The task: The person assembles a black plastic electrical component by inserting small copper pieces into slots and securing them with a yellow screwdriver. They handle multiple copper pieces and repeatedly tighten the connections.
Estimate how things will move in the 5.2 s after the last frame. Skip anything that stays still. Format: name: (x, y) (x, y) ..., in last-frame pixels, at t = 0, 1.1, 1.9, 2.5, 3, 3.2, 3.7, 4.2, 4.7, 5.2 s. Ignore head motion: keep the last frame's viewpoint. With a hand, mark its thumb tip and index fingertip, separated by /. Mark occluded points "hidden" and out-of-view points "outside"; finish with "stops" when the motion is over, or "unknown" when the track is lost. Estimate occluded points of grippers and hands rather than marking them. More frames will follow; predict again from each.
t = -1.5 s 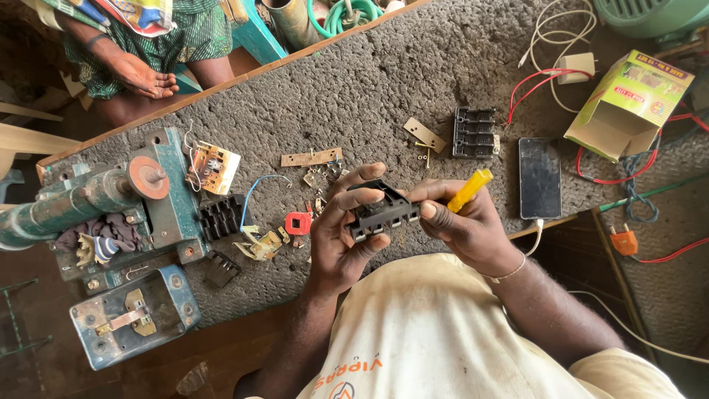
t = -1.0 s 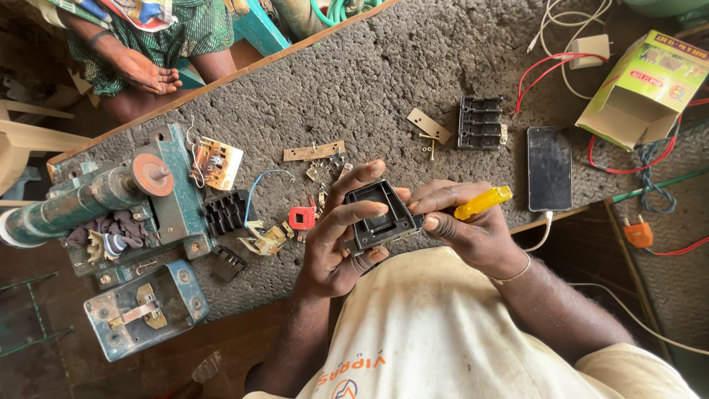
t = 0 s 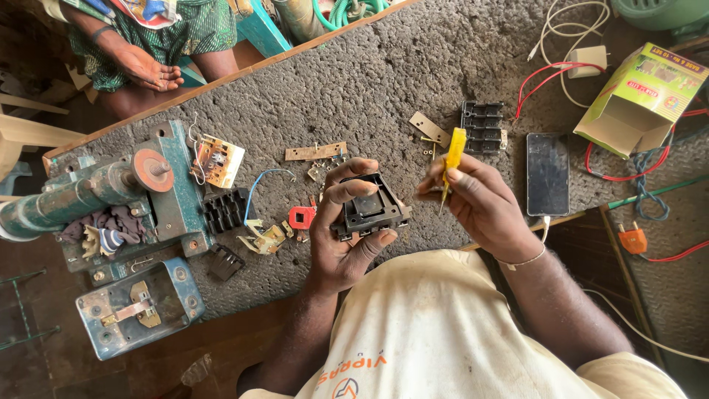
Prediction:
black plastic slotted contact carrier: (369, 208) (373, 227) (375, 225) (379, 227) (383, 220) (334, 210) (347, 262) (310, 270) (317, 247) (348, 249)
yellow screwdriver: (452, 163) (456, 185) (469, 184) (462, 191) (422, 188) (409, 200) (392, 193) (441, 164) stops
left hand: (392, 234)/(373, 189) (404, 254)/(380, 216) (396, 248)/(376, 213) (402, 252)/(377, 215) (401, 235)/(384, 204) (344, 213)/(340, 193) (360, 262)/(353, 249) (322, 269)/(313, 247) (331, 252)/(319, 223) (338, 240)/(348, 224)
right hand: (453, 175)/(436, 174) (446, 209)/(433, 193) (470, 200)/(448, 178) (460, 209)/(436, 187) (422, 209)/(427, 195) (412, 216)/(421, 204) (386, 203)/(376, 188) (347, 189)/(336, 186) (353, 212)/(351, 205) (383, 220)/(379, 212)

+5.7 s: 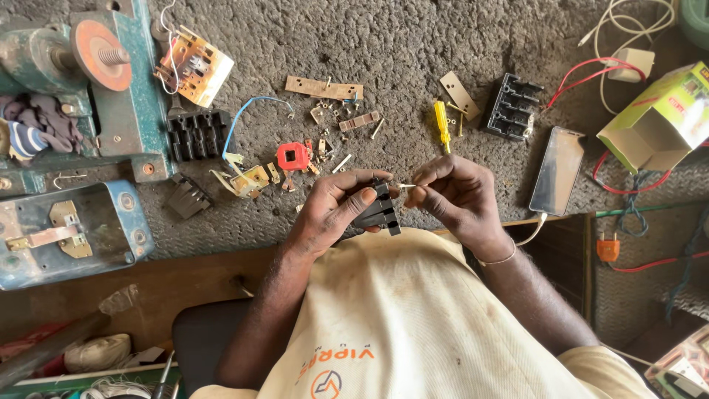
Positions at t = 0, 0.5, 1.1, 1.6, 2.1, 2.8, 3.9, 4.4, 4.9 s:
black plastic slotted contact carrier: (379, 208) (376, 209) (377, 211) (382, 213) (389, 213) (396, 235) (394, 245) (387, 240) (365, 230)
small copper contact strip: (407, 186) (396, 185) (396, 189) (395, 189) (404, 199) (414, 220) hidden (397, 224) (366, 212)
left hand: (373, 191)/(389, 177) (373, 192)/(389, 180) (375, 195)/(388, 179) (378, 195)/(389, 182) (384, 197)/(398, 183) (390, 224)/(405, 206) (392, 235)/(403, 221) (383, 221)/(397, 209) (360, 239)/(372, 201)
right hand: (421, 191)/(422, 184) (411, 189)/(409, 181) (407, 191)/(406, 184) (407, 189)/(406, 186) (413, 197)/(411, 198) (414, 219)/(423, 216) (408, 237)/(420, 229) (439, 196)/(424, 206) (362, 169)/(357, 158)

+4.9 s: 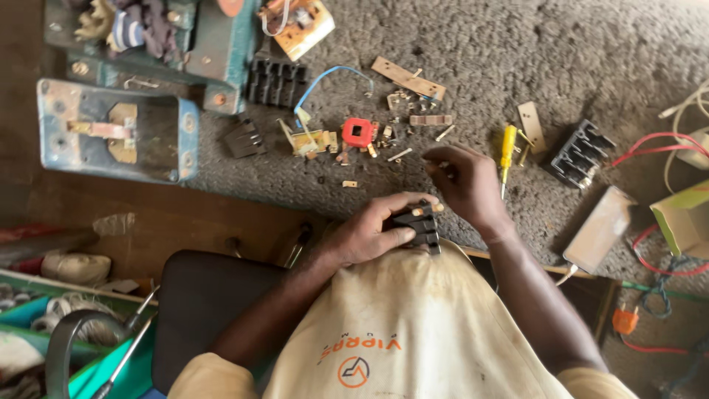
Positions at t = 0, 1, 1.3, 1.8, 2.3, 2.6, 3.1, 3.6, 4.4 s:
black plastic slotted contact carrier: (420, 226) (420, 208) (429, 216) (429, 228) (431, 244) (427, 250) (432, 252) (433, 248) (412, 232)
small copper contact strip: (427, 209) (427, 191) (436, 199) (439, 214) (443, 230) (439, 238) (443, 241) (444, 235) (423, 214)
small copper contact strip: hidden (446, 203) (448, 214) (452, 224) (454, 242) (450, 248) (443, 253) (443, 248) (423, 229)
left hand: (411, 234)/(436, 201) (419, 206)/(429, 181) (427, 213)/(438, 191) (426, 223)/(436, 203) (429, 238)/(437, 228) (423, 246)/(432, 234) (425, 246)/(436, 235) (429, 240)/(440, 229) (405, 233)/(426, 206)
right hand: (428, 169)/(426, 157) (460, 208)/(458, 201) (460, 219)/(458, 211) (454, 231)/(458, 227) (461, 244)/(461, 241) (450, 255)/(457, 250) (449, 258)/(453, 252) (450, 248)/(464, 247) (486, 196)/(474, 193)

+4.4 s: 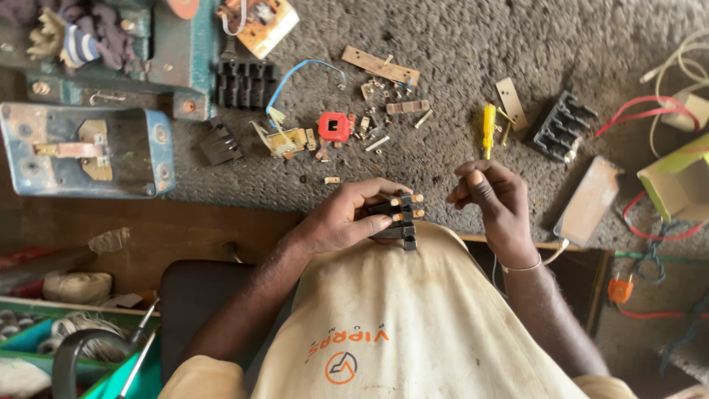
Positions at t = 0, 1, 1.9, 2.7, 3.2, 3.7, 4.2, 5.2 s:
black plastic slotted contact carrier: (398, 219) (247, 187) (408, 164) (443, 177) (435, 177) (437, 180) (437, 183) (436, 188)
small copper contact strip: (407, 199) (237, 169) (414, 143) (455, 159) (448, 158) (450, 164) stops
small copper contact strip: (408, 215) (250, 178) (419, 159) (454, 176) (448, 176) (450, 181) (449, 183) (447, 186)
left hand: (390, 221)/(410, 191) (255, 194)/(242, 164) (411, 179)/(417, 137) (448, 192)/(460, 152) (440, 189)/(454, 151) (441, 194)/(455, 155) (439, 194)/(457, 159) (439, 198)/(456, 166)
right hand: (471, 176)/(459, 174) (313, 130)/(309, 120) (501, 194)/(502, 184) (484, 198)/(480, 192) (485, 204)/(485, 195) (478, 204)/(476, 201) (472, 203)/(471, 198) (468, 206)/(470, 195)

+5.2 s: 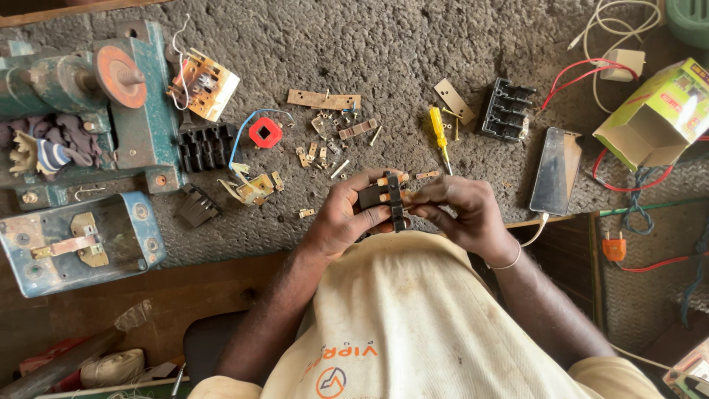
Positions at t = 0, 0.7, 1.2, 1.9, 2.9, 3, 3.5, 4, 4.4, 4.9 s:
black plastic slotted contact carrier: (385, 201) (374, 190) (392, 215) (406, 227) (405, 241) (405, 243) (408, 234) (394, 217) (379, 201) (376, 195)
small copper contact strip: (392, 180) (379, 167) (403, 198) (419, 214) (413, 226) (412, 228) (411, 218) (398, 196) (387, 175) (381, 169)
small copper contact strip: (395, 196) (384, 181) (402, 213) (416, 228) (414, 241) (413, 244) (415, 232) (403, 211) (391, 191) (387, 185)
small copper contact strip: (408, 206) (400, 190) (414, 228) hidden hidden hidden (419, 248) (408, 227) (395, 206) (393, 201)
small copper contact strip: (427, 174) (427, 174) (427, 174) (427, 174) (427, 174) (427, 174) (427, 174) (427, 174) (424, 180) (418, 216)
left hand: (390, 209)/(399, 175) (378, 198)/(382, 166) (388, 221)/(406, 189) (408, 231)/(426, 200) (406, 252)/(419, 218) (404, 255)/(419, 224) (405, 238)/(414, 212) (390, 233)/(405, 193) (389, 225)/(391, 170) (390, 219)/(389, 163)
right hand: (418, 210)/(416, 200) (411, 192)/(408, 193) (420, 227)/(418, 222) (438, 231)/(434, 231) (433, 251)/(434, 249) (427, 260)/(431, 257) (424, 246)/(433, 242) (453, 174)/(447, 179) (427, 178)/(426, 173) (429, 217)/(423, 213)

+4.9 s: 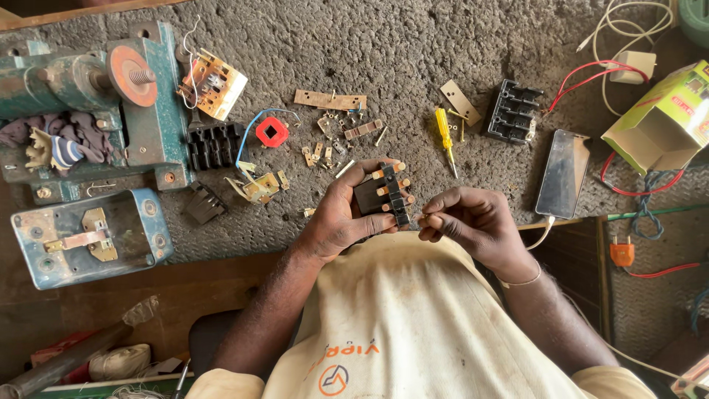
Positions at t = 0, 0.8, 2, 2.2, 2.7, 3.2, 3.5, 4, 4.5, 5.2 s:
black plastic slotted contact carrier: (382, 196) (387, 197) (394, 196) (392, 196) (397, 198) (402, 199) (399, 198) (407, 179) (422, 177) (427, 180)
small copper contact strip: (388, 171) (394, 173) (401, 172) (403, 172) (410, 175) (414, 177) (411, 176) (405, 149) (410, 150) (415, 152)
small copper contact strip: (393, 186) (398, 189) (405, 188) (406, 189) (412, 193) (416, 194) (413, 192) (416, 163) (426, 161) (430, 164)
small copper contact strip: (399, 203) (403, 205) (411, 205) (409, 205) (412, 209) (418, 211) (415, 209) (427, 176) (439, 170) (443, 176)
small copper contact strip: (423, 218) (419, 219) (427, 219) (427, 218) (424, 222) (429, 224) (425, 224) (440, 189) (457, 180) (460, 187)
left hand: (395, 220)/(396, 165) (400, 226)/(401, 165) (405, 220)/(410, 165) (401, 218)/(408, 165) (404, 218)/(414, 168) (408, 217)/(418, 171) (407, 219)/(414, 169) (407, 206)/(404, 139) (444, 225)/(412, 144) (445, 217)/(422, 159)
right hand: (435, 219)/(429, 216) (435, 223)/(431, 217) (437, 220)/(436, 218) (430, 220)/(430, 218) (428, 222)/(438, 219) (436, 224)/(439, 220) (433, 222)/(437, 221) (460, 196)/(464, 165) (445, 203)/(446, 149) (468, 186)/(441, 158)

